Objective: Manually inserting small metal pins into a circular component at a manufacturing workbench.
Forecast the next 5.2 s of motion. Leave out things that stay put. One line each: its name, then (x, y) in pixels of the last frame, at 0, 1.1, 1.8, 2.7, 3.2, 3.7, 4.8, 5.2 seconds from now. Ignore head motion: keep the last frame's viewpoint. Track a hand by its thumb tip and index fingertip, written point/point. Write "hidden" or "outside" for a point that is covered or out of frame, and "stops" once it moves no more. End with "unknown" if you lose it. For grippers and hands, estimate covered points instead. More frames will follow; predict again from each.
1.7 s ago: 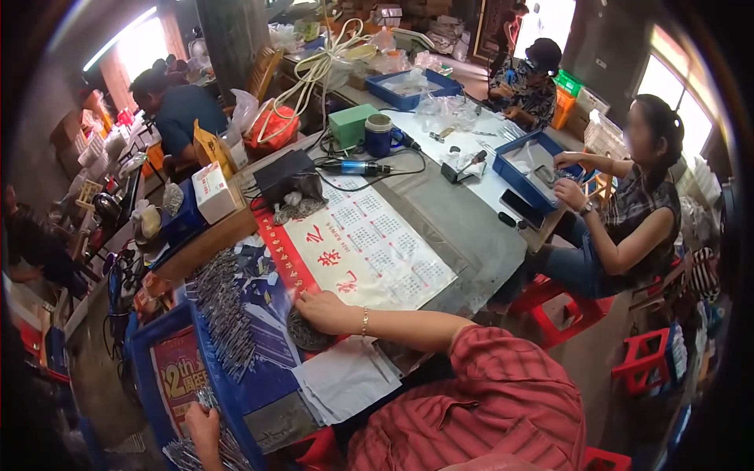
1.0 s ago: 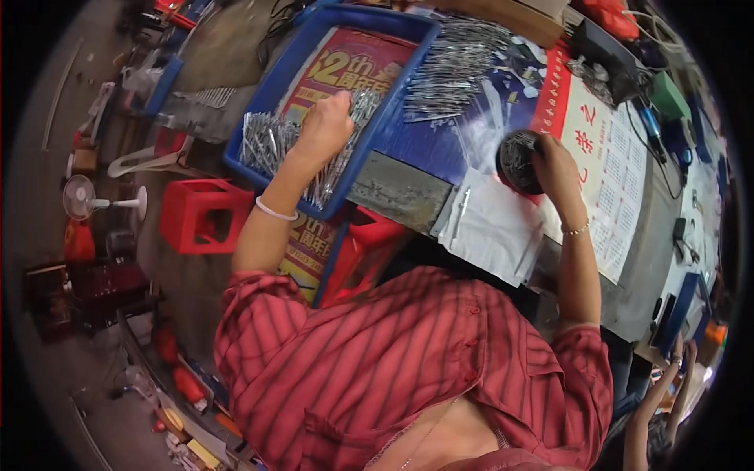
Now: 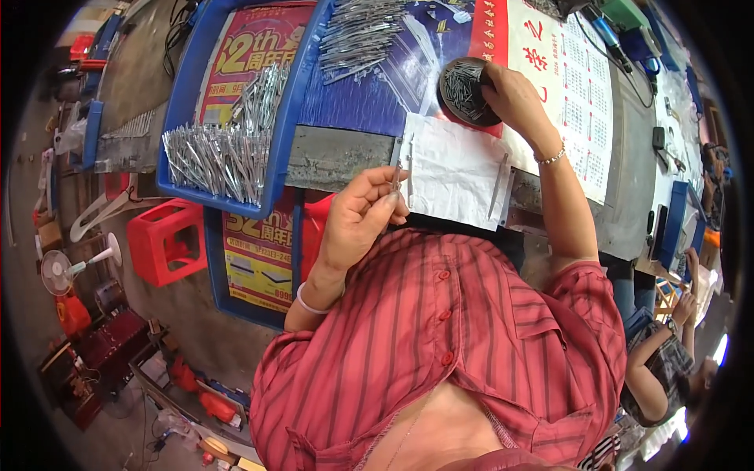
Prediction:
slim silver metal strip: (397, 180) (464, 185) (459, 192) (463, 196) (460, 194) (456, 188) hidden hidden
left hand: (392, 196)/(402, 173) (453, 196)/(455, 188) (450, 205)/(451, 197) (443, 211)/(448, 194) (443, 208)/(444, 191) (439, 203)/(440, 187) (303, 136)/(301, 127) (203, 119)/(204, 112)
right hand: (489, 89)/(492, 81) (493, 159)/(487, 160) (482, 172)/(480, 173) (482, 186)/(478, 189) (475, 184)/(473, 189) (470, 179)/(468, 186) (497, 106)/(496, 92) (489, 92)/(491, 84)

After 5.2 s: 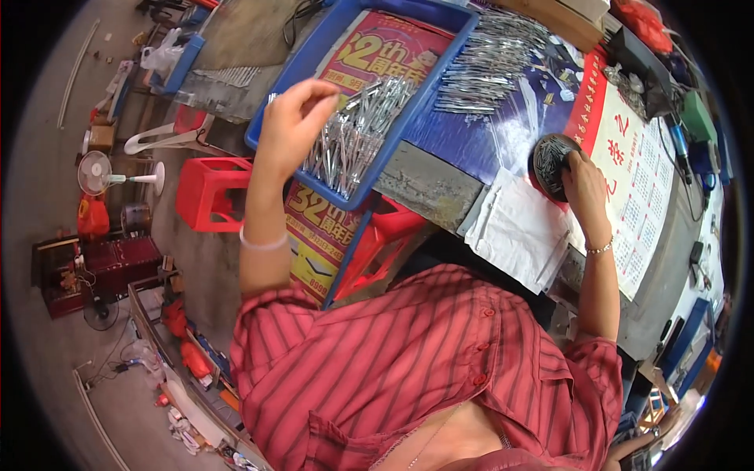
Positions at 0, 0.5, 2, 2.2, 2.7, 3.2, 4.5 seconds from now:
slim silver metal strip: hidden hidden (462, 192) (492, 214) (505, 219) (510, 237) (574, 275)
left hand: (333, 99)/(334, 93) (353, 89)/(358, 78) (464, 226)/(473, 218) (493, 239)/(500, 237) (504, 244)/(520, 211) (516, 239)/(527, 211) (581, 269)/(584, 267)
right hand: (570, 171)/(573, 164) (579, 175)/(584, 171) (566, 235)/(573, 231) (569, 244)/(576, 238) unknown

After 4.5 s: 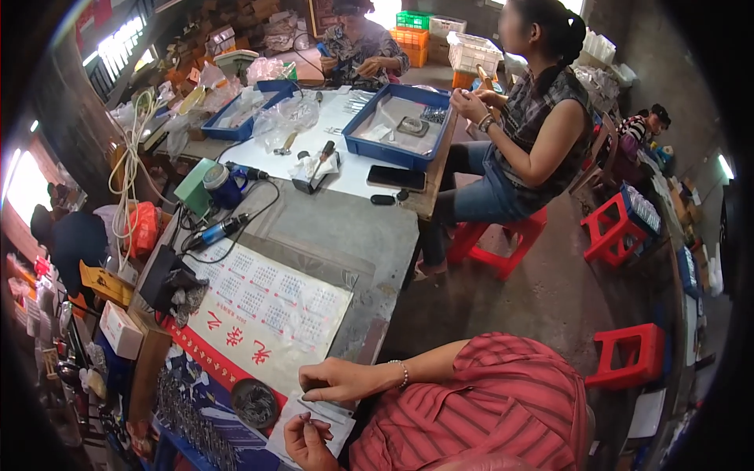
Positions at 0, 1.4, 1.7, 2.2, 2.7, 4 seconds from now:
slim silver metal strip: (313, 426) (312, 452) (315, 452) (318, 454) (312, 452) (308, 452)
left hand: (306, 423)/(307, 415) (318, 456)/(315, 448) (321, 457)/(319, 448) (329, 458)/(311, 458) (321, 458)/(308, 459) (317, 461)/(304, 461)
right hand: (308, 400)/(313, 389) (295, 440)/(301, 435) (298, 442)/(303, 438) (313, 450)/(314, 443) (305, 440)/(307, 440) (303, 443)/(308, 442)

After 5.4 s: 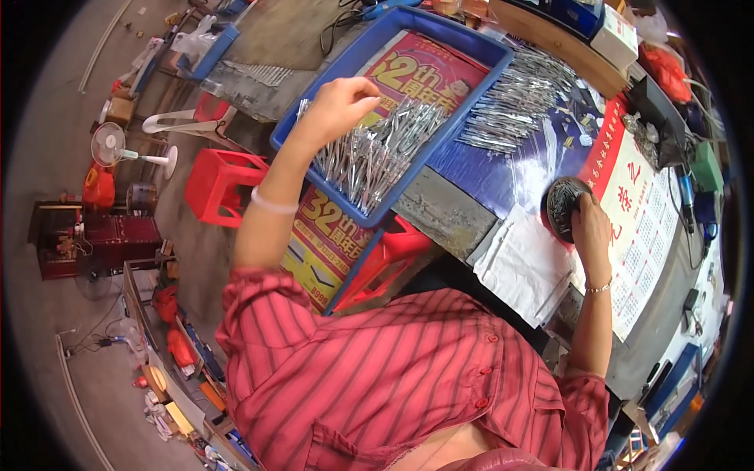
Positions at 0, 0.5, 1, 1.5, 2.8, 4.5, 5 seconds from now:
slim silver metal strip: hidden hidden hidden (323, 407) (463, 189) (497, 244) (492, 237)
left hand: (376, 101)/(373, 94) (399, 103)/(392, 98) (320, 94)/(331, 85) (334, 275)/(353, 246) (466, 208)/(474, 193) unknown
right hand: (581, 213)/(584, 207) (583, 219)/(588, 212) (576, 254)/(583, 250) (555, 274)/(561, 271) (562, 271)/(564, 257) (495, 305)/(506, 295) (492, 300)/(498, 290)

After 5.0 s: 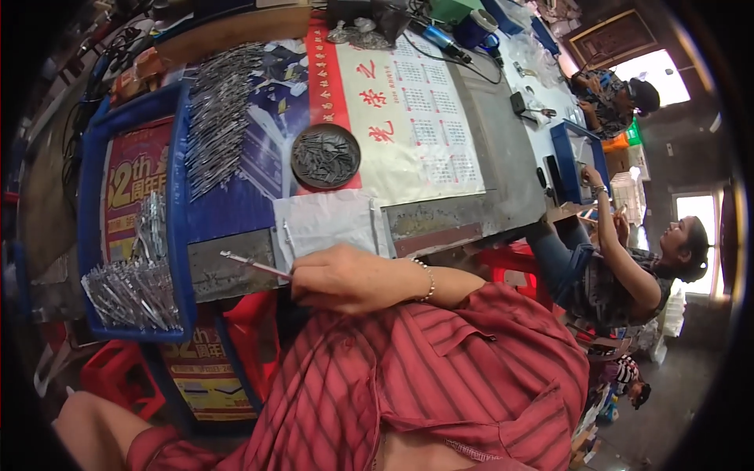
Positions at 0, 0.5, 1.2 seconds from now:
slim silver metal strip: (257, 265) (283, 225) (312, 233)
right hand: (310, 308)/(305, 297) (326, 278)/(320, 272) (337, 287)/(333, 280)

